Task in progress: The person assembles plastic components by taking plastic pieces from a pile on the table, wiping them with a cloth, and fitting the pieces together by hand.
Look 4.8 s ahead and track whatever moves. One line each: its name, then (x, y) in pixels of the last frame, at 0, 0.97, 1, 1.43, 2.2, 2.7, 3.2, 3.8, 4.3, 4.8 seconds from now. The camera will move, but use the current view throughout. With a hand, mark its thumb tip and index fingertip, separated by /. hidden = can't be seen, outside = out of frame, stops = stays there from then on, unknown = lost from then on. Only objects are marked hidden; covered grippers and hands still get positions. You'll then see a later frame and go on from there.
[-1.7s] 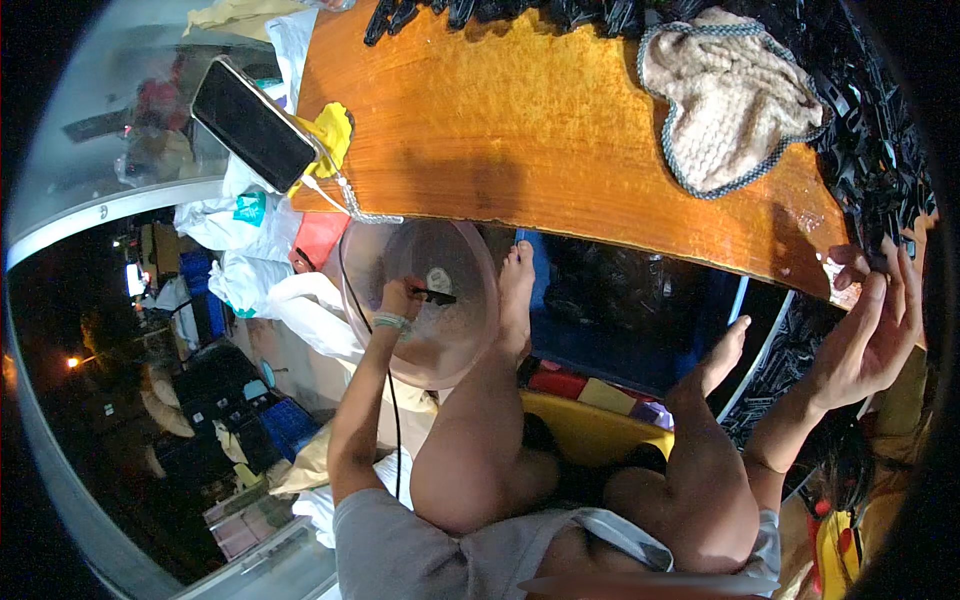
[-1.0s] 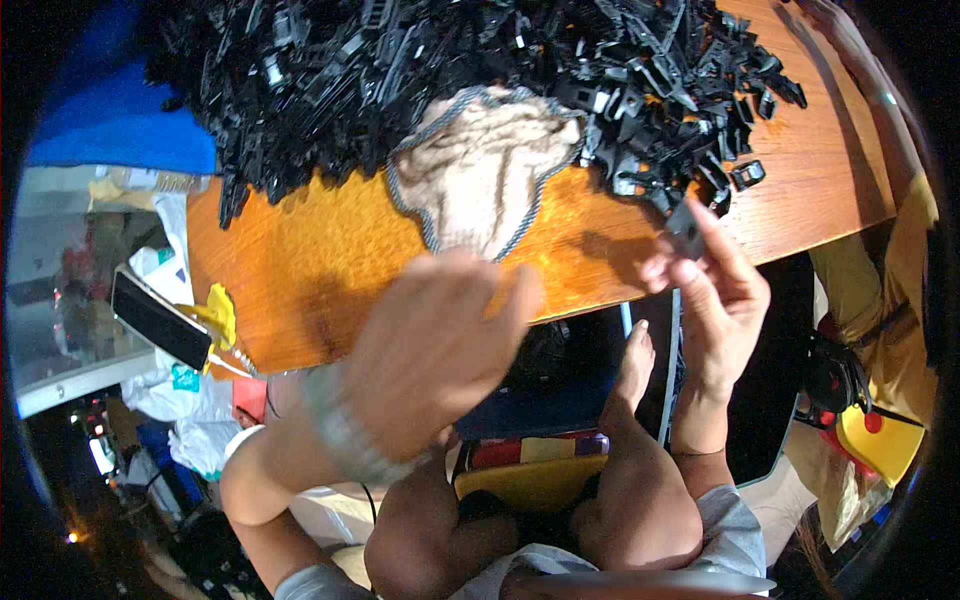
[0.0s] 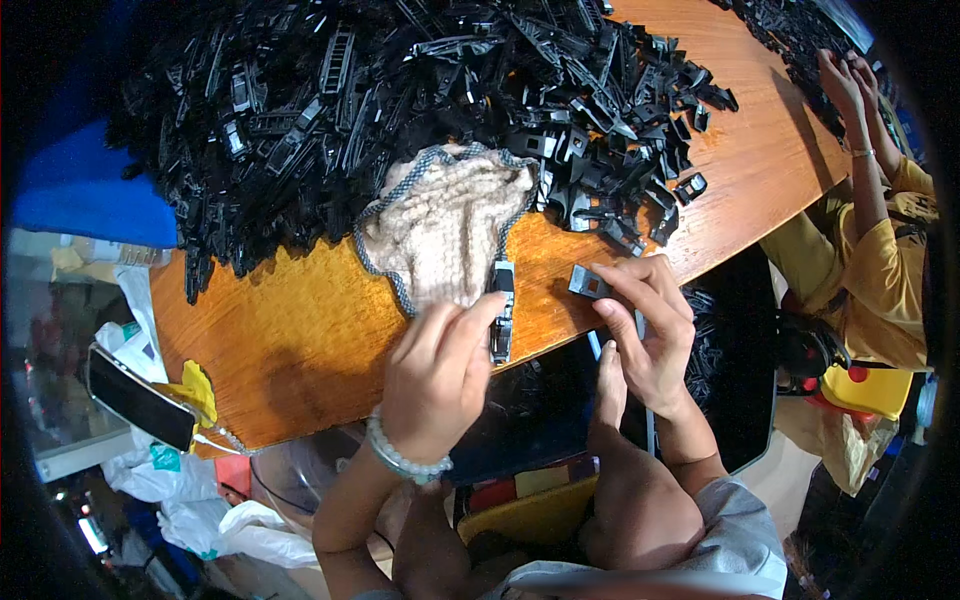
beige cloth with blue trim: (446, 225) (446, 225) (446, 225) (444, 189) (434, 199) (475, 222) stops
long black plastic piece: (502, 312) (552, 276) (549, 283) (540, 348) (510, 212) (463, 250) (537, 319) (529, 322) hidden hidden
small black plastic cap: (590, 283) (596, 280) (580, 287) (574, 346) hidden hidden hidden hidden hidden hidden
small black plastic cap: hidden hidden hidden (610, 245) (606, 263) (586, 275) (582, 310) (558, 320) hidden hidden
small black plastic cap: hidden hidden hidden hidden hidden hidden (606, 246) (606, 246) (609, 255) (603, 274)
left hand: (495, 345)/(493, 305) (533, 305)/(538, 276) (534, 305)/(539, 276) (514, 238)/(517, 209) (510, 242)/(492, 230) (428, 252)/(442, 270) (510, 335)/(507, 307) (517, 343)/(519, 309) (506, 156)/(515, 144) (476, 125)/(476, 96)
right hand: (590, 307)/(594, 269) (610, 299)/(607, 264) (603, 301)/(599, 268) (588, 347)/(583, 314) (604, 287)/(616, 246) (584, 297)/(599, 260) (589, 329)/(589, 294) (572, 344)/(570, 308) (613, 271)/(625, 255) (603, 292)/(624, 260)

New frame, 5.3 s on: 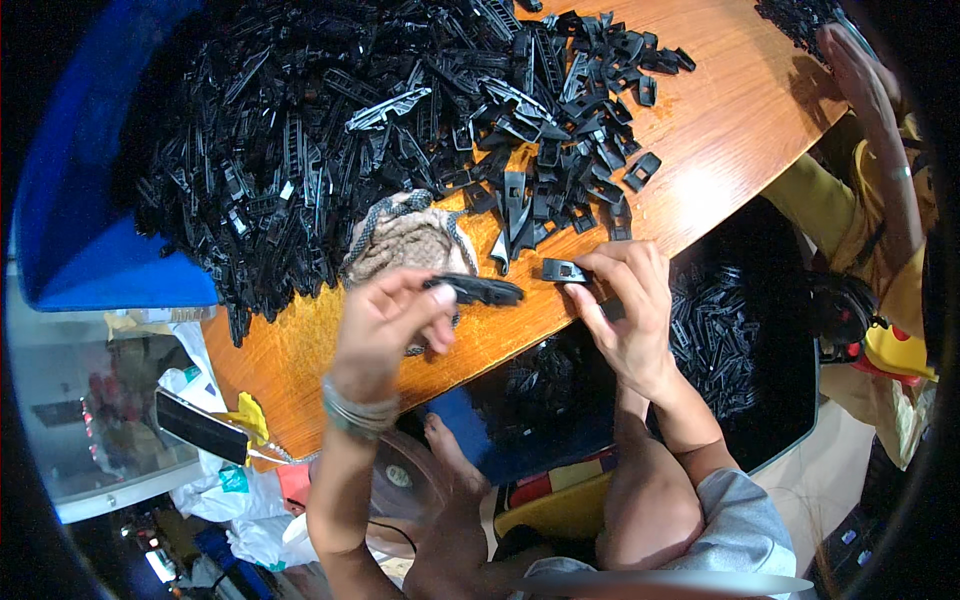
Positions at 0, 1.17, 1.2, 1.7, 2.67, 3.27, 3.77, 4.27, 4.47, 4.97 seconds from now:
long black plastic piece: (477, 289) (517, 315) (517, 314) (511, 314) hidden hidden hidden hidden hidden hidden
small black plastic cap: (566, 271) (560, 303) (560, 302) (537, 309) hidden hidden hidden hidden hidden hidden
long black plastic piece: hidden hidden hidden hidden hidden (353, 458) (398, 490) (431, 424) (453, 374) (439, 375)
small black plastic cap: hidden hidden hidden hidden (550, 255) (586, 277) (528, 312) (517, 334) (485, 363) (461, 366)
left hand: (439, 296)/(443, 283) (498, 328)/(491, 307) (499, 328)/(491, 307) (512, 333)/(501, 306) (377, 129)/(369, 111) (368, 469)/(336, 447) (393, 505)/(383, 503) (418, 445)/(398, 430) (444, 391)/(426, 371) (454, 390)/(431, 368)
right hand: (575, 288)/(585, 260) (572, 320)/(577, 289) (574, 318)/(578, 287) (549, 328)/(544, 297) (566, 276)/(560, 257) (575, 287)/(565, 247) (541, 318)/(528, 288) (526, 347)/(522, 322) (501, 373)/(489, 346) (484, 382)/(467, 357)

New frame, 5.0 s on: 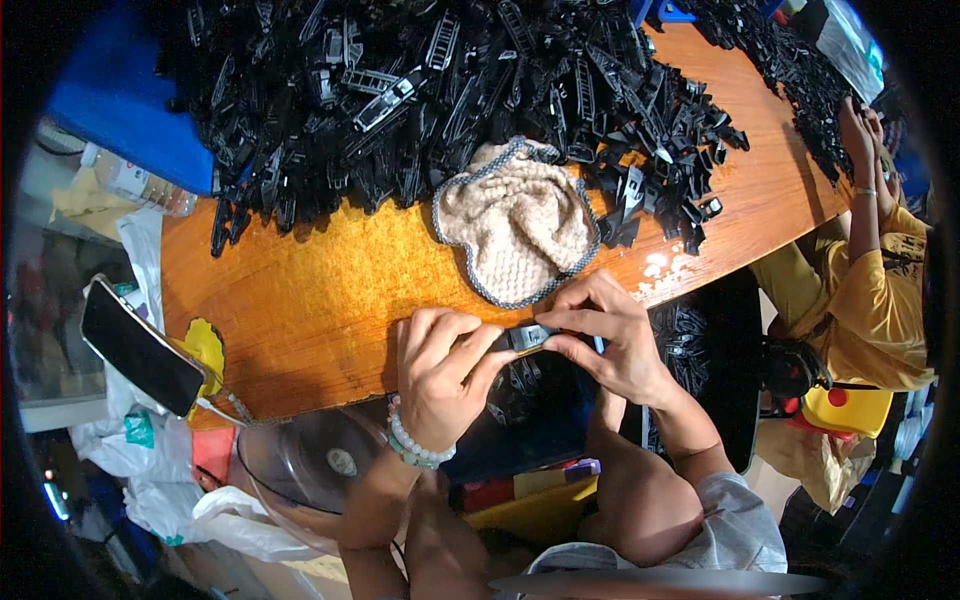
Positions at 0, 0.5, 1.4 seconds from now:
beige cloth with blue trim: (514, 222) (513, 216) (517, 178)
left hand: (514, 361)/(499, 332) (527, 279)/(542, 255) (580, 185)/(573, 160)
right hand: (549, 357)/(542, 327) (620, 257)/(639, 196) (695, 222)/(707, 181)

